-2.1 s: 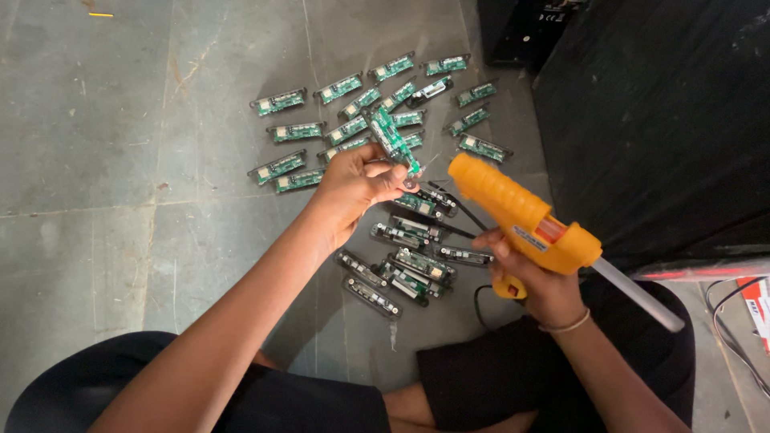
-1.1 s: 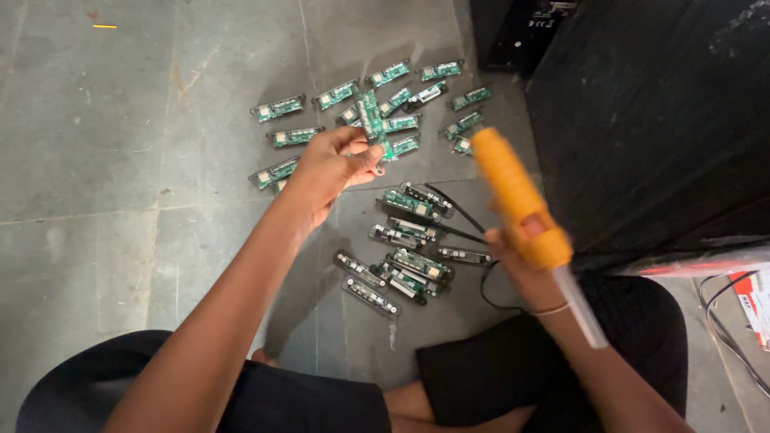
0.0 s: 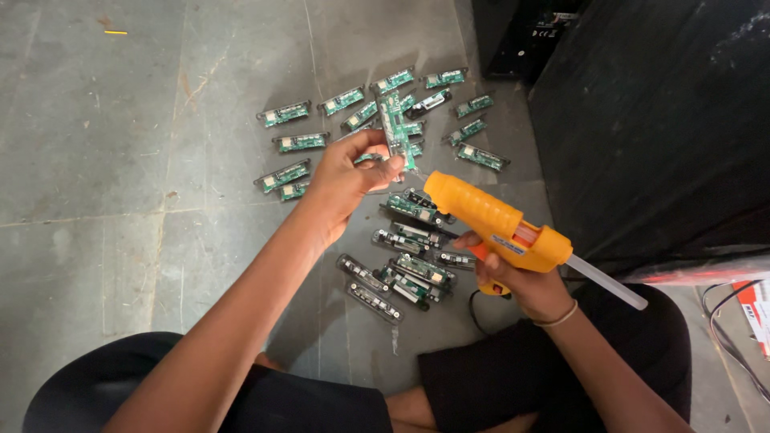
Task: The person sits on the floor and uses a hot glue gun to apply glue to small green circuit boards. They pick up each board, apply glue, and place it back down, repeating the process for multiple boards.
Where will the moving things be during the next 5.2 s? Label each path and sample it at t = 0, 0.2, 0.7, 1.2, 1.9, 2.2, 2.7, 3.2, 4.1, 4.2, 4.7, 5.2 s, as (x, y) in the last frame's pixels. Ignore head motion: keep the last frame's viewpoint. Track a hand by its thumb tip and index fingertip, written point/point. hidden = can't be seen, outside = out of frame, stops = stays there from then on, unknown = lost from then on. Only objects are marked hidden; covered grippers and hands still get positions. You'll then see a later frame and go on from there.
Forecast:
orange hot glue gun: (497, 225) (500, 225) (519, 218) (644, 173) (527, 199) (539, 193) (543, 191) (511, 208) (503, 214) (506, 213) (510, 211) (500, 220)
green circuit board in plastic housing: (395, 127) (392, 126) (400, 138) (170, 20) (392, 136) (232, 46) (299, 89) (393, 139) (387, 133) (388, 136) (390, 134) (374, 115)
left hand: (403, 163)/(401, 145) (400, 163)/(397, 143) (402, 171)/(400, 150) (200, 53)/(176, 32) (399, 168)/(397, 153) (266, 91)/(259, 73) (313, 122)/(309, 107) (397, 170)/(396, 156) (396, 162)/(399, 157) (396, 164)/(399, 158) (399, 165)/(401, 154) (386, 151)/(388, 130)
right hand: (487, 257)/(471, 242) (490, 257)/(475, 237) (529, 252)/(488, 237) (606, 186)/(624, 160) (552, 211)/(502, 222) (556, 206)/(512, 211) (545, 211)/(514, 207) (511, 229)/(487, 210) (507, 236)/(480, 217) (509, 235)/(482, 217) (521, 234)/(483, 237) (515, 241)/(479, 227)

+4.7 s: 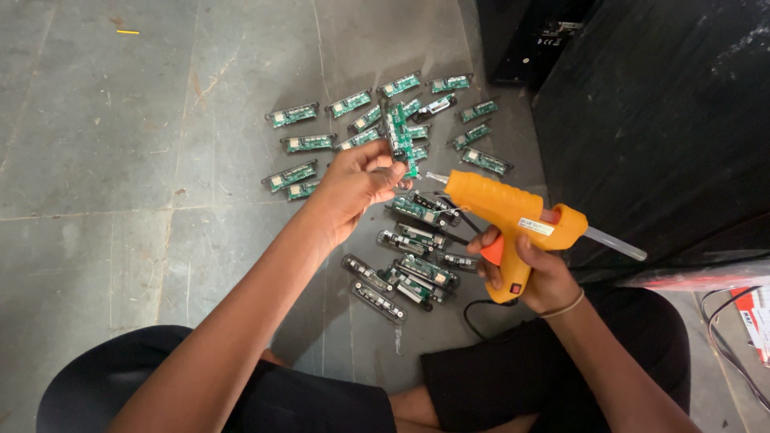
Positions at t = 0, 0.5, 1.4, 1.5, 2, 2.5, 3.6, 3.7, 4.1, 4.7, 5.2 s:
orange hot glue gun: (515, 216) (505, 225) (544, 198) (545, 197) (545, 188) (543, 188) (543, 188) (544, 188) (545, 189) (543, 189) (537, 191)
green circuit board in plastic housing: (399, 138) (385, 120) (366, 183) (362, 187) (365, 188) (361, 185) (362, 171) stops
green circuit board in plastic housing: (417, 212) (417, 212) (417, 212) (417, 212) (417, 212) (417, 212) (417, 212) (417, 212) (417, 212) (419, 204) (387, 188)
left hand: (407, 169)/(409, 159) (395, 154)/(397, 135) (354, 196)/(355, 186) (352, 194)/(352, 185) (350, 189)/(346, 185) (340, 175)/(338, 169) (333, 181)/(335, 172) (334, 179)/(336, 169) (388, 208)/(392, 191) (402, 206)/(404, 187) (385, 159)/(395, 161)
right hand: (526, 240)/(488, 241) (520, 246)/(484, 231) (545, 213)/(517, 213) (547, 211)/(517, 212) (548, 202)/(515, 208) (547, 203)/(514, 207) (547, 202)/(514, 208) (547, 202)/(515, 208) (549, 204)/(515, 208) (549, 202)/(516, 209) (540, 206)/(510, 212)

